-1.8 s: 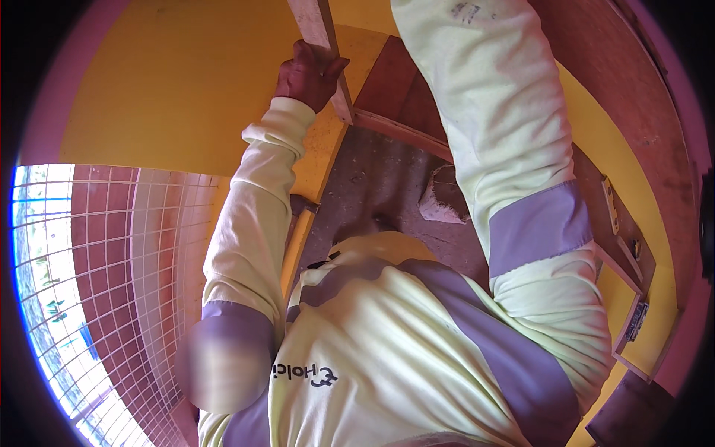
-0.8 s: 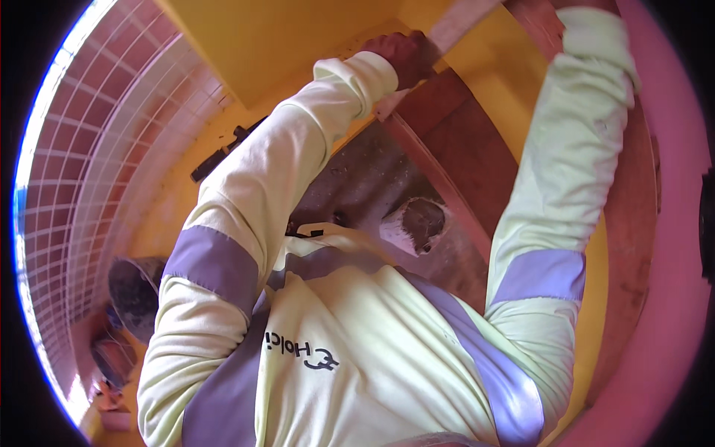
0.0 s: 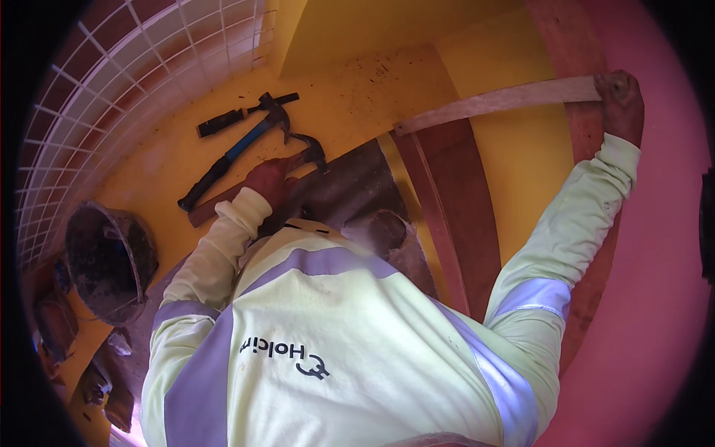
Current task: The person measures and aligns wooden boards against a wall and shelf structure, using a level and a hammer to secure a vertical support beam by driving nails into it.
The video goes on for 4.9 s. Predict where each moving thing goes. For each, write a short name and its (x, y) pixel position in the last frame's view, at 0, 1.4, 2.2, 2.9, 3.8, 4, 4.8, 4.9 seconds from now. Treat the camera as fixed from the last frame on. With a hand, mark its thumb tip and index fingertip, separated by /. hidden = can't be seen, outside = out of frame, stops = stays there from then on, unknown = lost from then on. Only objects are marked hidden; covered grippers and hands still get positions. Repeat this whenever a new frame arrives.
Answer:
light wooden board: (492, 102) (512, 92) (529, 89) (520, 102) (518, 104) (522, 102) (523, 107) (519, 108)
left hand: (296, 180)/(296, 164) (277, 180)/(278, 164) (486, 106)/(486, 73) (506, 118)/(501, 89) (492, 122)/(488, 96) (496, 120)/(492, 93) (494, 123)/(491, 95) (489, 123)/(485, 96)
right hand: (598, 71)/(612, 70) (602, 66)/(607, 64) (600, 73)/(609, 65) (611, 83)/(610, 79) (590, 110)/(609, 91) (596, 108)/(609, 94) stops

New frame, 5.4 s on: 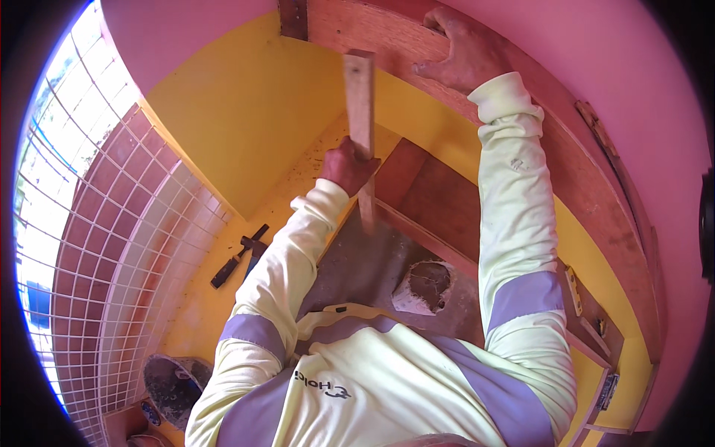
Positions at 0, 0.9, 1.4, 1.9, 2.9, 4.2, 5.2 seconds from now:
light wooden board: (362, 140) (350, 183) (379, 220) (375, 178) (497, 199) (309, 235) (342, 244)
left hand: (380, 162)/(359, 148) (367, 218)/(351, 207) (306, 296)/(296, 279) (308, 303)/(298, 286) (326, 312)/(316, 303) (301, 368)/(288, 364) (306, 354)/(295, 346)
right hand: (420, 60)/(436, 21) (381, 263)/(386, 246) (399, 282)/(407, 271) (386, 252)/(393, 241) (444, 224)/(447, 208) (297, 217)/(295, 229) (367, 287)/(373, 270)

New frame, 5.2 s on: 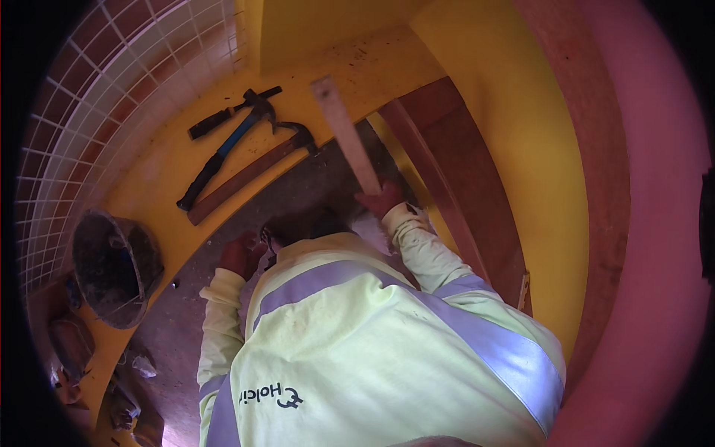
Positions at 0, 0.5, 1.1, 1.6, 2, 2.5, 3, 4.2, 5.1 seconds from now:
light wooden board: (350, 140) (365, 162) (391, 87) (391, 36) (335, 43) (285, 68) (306, 81) (457, 33) (481, 41)
left hand: (264, 249)/(254, 236) (309, 243)/(299, 230) (438, 121)/(413, 99) (433, 39)/(408, 35) (392, 46)/(381, 48) (297, 61)/(309, 67) (315, 71)/(326, 82) (456, 40)/(445, 61) (472, 54)/(457, 64)
right hand: (358, 194)/(370, 180) (385, 210)/(391, 199) (391, 154)/(401, 139) (387, 140)/(406, 117) (377, 153)/(390, 129) (470, 127)/(497, 100) (570, 66)/(603, 69) (532, 133)/(542, 125) (552, 17)/(573, 0)

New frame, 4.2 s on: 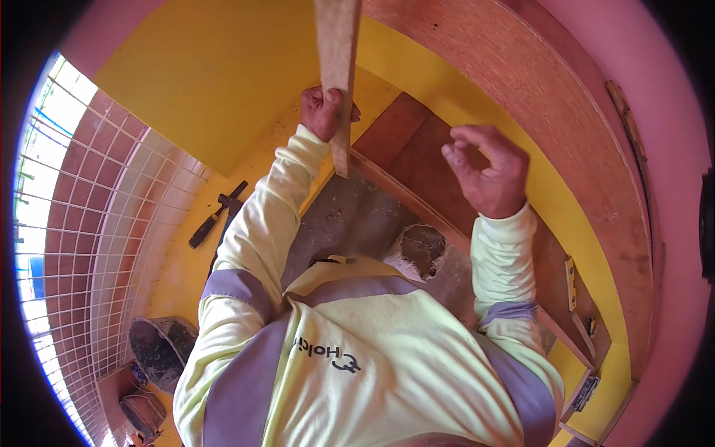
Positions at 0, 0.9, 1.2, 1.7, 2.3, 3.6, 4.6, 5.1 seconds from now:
light wooden board: (337, 73) (357, 68) (364, 61) (371, 68) (364, 81) (360, 77) (368, 85) (404, 74)
left hand: (331, 86)/(349, 104) (371, 79)/(373, 92) (381, 74)/(381, 87) (382, 84)/(378, 86) (366, 136)/(354, 112) (345, 155)/(340, 123) (348, 169)/(352, 154) (354, 171)/(358, 155)
right hand: (450, 147)/(460, 129) outside outside outside outside outside outside outside

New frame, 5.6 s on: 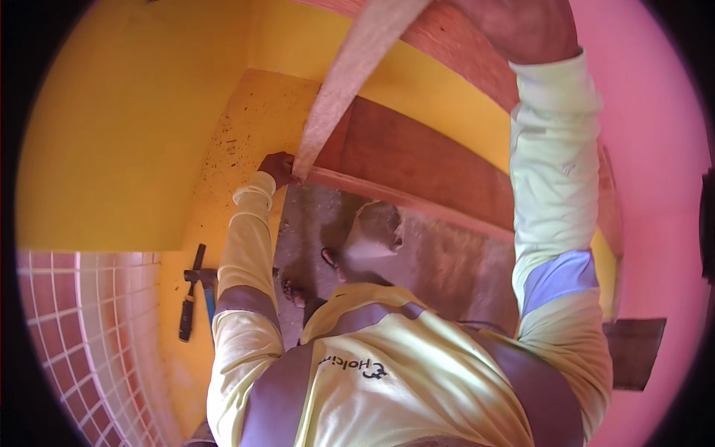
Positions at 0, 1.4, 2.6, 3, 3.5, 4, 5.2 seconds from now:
light wooden board: (338, 87) (347, 79) (337, 80) (339, 82) (349, 73) (244, 236) (207, 251)
left hand: (297, 187)/(295, 166) (295, 187)/(291, 165) (294, 185)/(291, 166) (296, 186)/(293, 165) (327, 168)/(309, 152) (273, 330)/(246, 322) (221, 314)/(196, 306)
right hand: outside outside outside outside outside outside (413, 290)/(413, 281)

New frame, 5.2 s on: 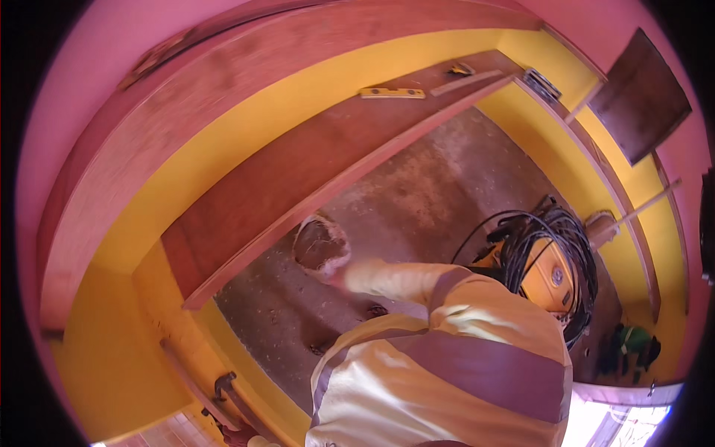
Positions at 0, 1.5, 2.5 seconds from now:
left hand: (237, 417)/(223, 422) (338, 244)/(332, 242) (451, 153)/(445, 152)
right hand: (345, 295)/(342, 285) (439, 271)/(440, 273) (487, 201)/(486, 206)

